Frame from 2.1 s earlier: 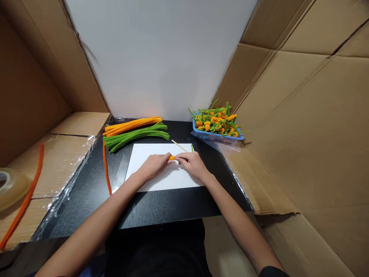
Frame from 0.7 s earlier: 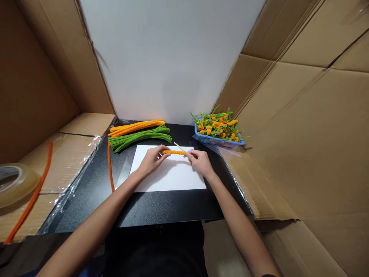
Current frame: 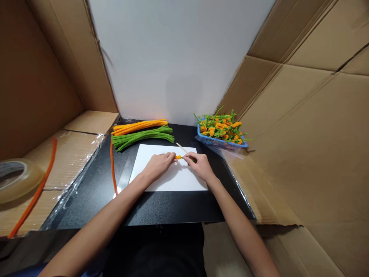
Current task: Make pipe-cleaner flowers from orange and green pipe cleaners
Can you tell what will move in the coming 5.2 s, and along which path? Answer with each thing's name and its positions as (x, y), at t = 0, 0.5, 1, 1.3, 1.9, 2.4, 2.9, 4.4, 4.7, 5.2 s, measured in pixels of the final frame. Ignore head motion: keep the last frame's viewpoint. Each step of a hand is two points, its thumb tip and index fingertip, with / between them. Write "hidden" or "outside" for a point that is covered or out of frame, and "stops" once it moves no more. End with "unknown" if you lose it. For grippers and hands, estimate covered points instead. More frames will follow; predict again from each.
orange coiled pipe cleaner on a green stem: (177, 158) (177, 161) (177, 161) (176, 160) (175, 155) (170, 150) (169, 142) (165, 164) (160, 169) (158, 174)
left hand: (176, 161)/(173, 160) (176, 164)/(173, 164) (173, 164)/(172, 165) (171, 163)/(170, 164) (162, 153)/(163, 155) (153, 148)/(156, 150) (151, 140)/(151, 139) (161, 142)/(162, 144) (164, 144)/(165, 148) (166, 143)/(167, 157)
right hand: (183, 158)/(181, 161) (180, 161)/(178, 163) (179, 162)/(176, 164) (180, 163)/(176, 163) (191, 155)/(188, 158) (196, 154)/(194, 158) (194, 153)/(193, 153) (176, 147)/(173, 143) (169, 152)/(167, 150) (166, 157)/(162, 157)

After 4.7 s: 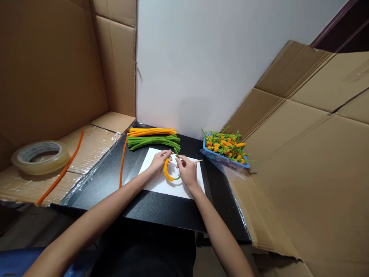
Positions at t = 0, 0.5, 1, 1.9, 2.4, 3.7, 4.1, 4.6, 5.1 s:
orange coiled pipe cleaner on a green stem: (166, 172) (163, 177) (160, 175) (159, 177) (168, 172) (175, 161) (174, 162) (174, 162) (172, 160)
left hand: (174, 150)/(173, 155) (175, 150)/(173, 162) (175, 151)/(170, 165) (175, 153)/(172, 168) (180, 160)/(176, 157) (178, 161)/(179, 158) (179, 162)/(178, 160) (179, 159)/(177, 162) (177, 159)/(176, 157)
right hand: (176, 158)/(174, 156) (173, 162)/(170, 162) (175, 163)/(171, 160) (171, 167)/(169, 162) (180, 163)/(179, 163) (188, 158)/(187, 160) (186, 158)/(185, 161) (185, 159)/(184, 160) (181, 160)/(185, 157)

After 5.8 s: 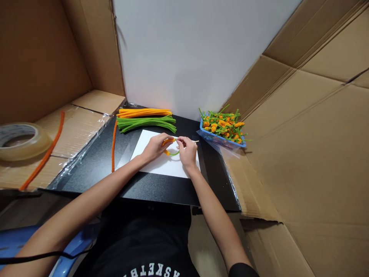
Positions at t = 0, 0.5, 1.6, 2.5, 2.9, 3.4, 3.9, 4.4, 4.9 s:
right hand: (179, 140)/(175, 141) (182, 139)/(179, 140) (184, 138)/(183, 139) (180, 140)/(176, 141) (177, 140)/(175, 142) (174, 141)/(174, 142) (175, 141)/(175, 142) (173, 141)/(173, 142) (179, 137)/(181, 137)

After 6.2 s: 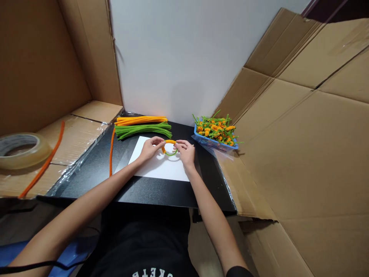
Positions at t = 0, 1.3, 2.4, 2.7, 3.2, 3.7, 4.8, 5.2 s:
left hand: (167, 143)/(164, 143) (165, 147)/(165, 148) (164, 148)/(162, 148) (161, 145)/(161, 147) (156, 144)/(159, 143) (164, 144)/(163, 147) (166, 146)/(168, 142) (169, 148)/(168, 145)
right hand: (175, 143)/(176, 142) (176, 147)/(174, 148) (170, 150)/(169, 155) (170, 149)/(170, 153) (174, 150)/(171, 149) (172, 147)/(167, 149) stops

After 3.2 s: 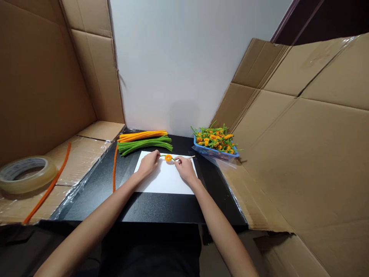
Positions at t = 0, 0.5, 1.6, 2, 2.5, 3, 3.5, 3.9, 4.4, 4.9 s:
left hand: (158, 157)/(161, 157) (166, 157)/(165, 160) (168, 159)/(169, 155) (171, 161)/(170, 158) (171, 161)/(169, 160) (170, 165)/(169, 163) (169, 161)/(168, 160) (169, 159)/(167, 159) (173, 160)/(169, 161) (171, 160)/(170, 161)
right hand: (176, 162)/(173, 162) (173, 160)/(169, 162) (174, 160)/(170, 164) (172, 159)/(170, 162) (171, 161)/(169, 162) (171, 163)/(169, 163) (171, 161)/(168, 161) (167, 163)/(168, 160) (169, 166)/(170, 162) (172, 164)/(170, 161)

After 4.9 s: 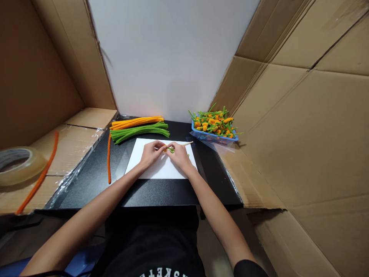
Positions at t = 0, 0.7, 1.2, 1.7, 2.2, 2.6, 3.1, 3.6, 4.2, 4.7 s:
orange coiled pipe cleaner on a green stem: (167, 147) (166, 145) (167, 144) (167, 146) (164, 146) (163, 147) (162, 151) (157, 152) (156, 150) (159, 143)
left hand: (167, 146)/(166, 147) (167, 147)/(163, 141) (167, 146)/(161, 142) (168, 145)/(167, 141) (169, 145)/(165, 143) (167, 144)/(163, 140) (166, 145)/(164, 143) (163, 137)/(160, 144) (161, 133)/(155, 143) (165, 143)/(164, 135)
right hand: (168, 150)/(166, 147) (167, 148)/(166, 147) (169, 147)/(167, 147) (167, 147)/(165, 147) (167, 148)/(166, 150) (166, 147)/(166, 150) (166, 148)/(165, 150) (161, 151)/(162, 156) (160, 151)/(162, 157) (164, 147)/(165, 153)

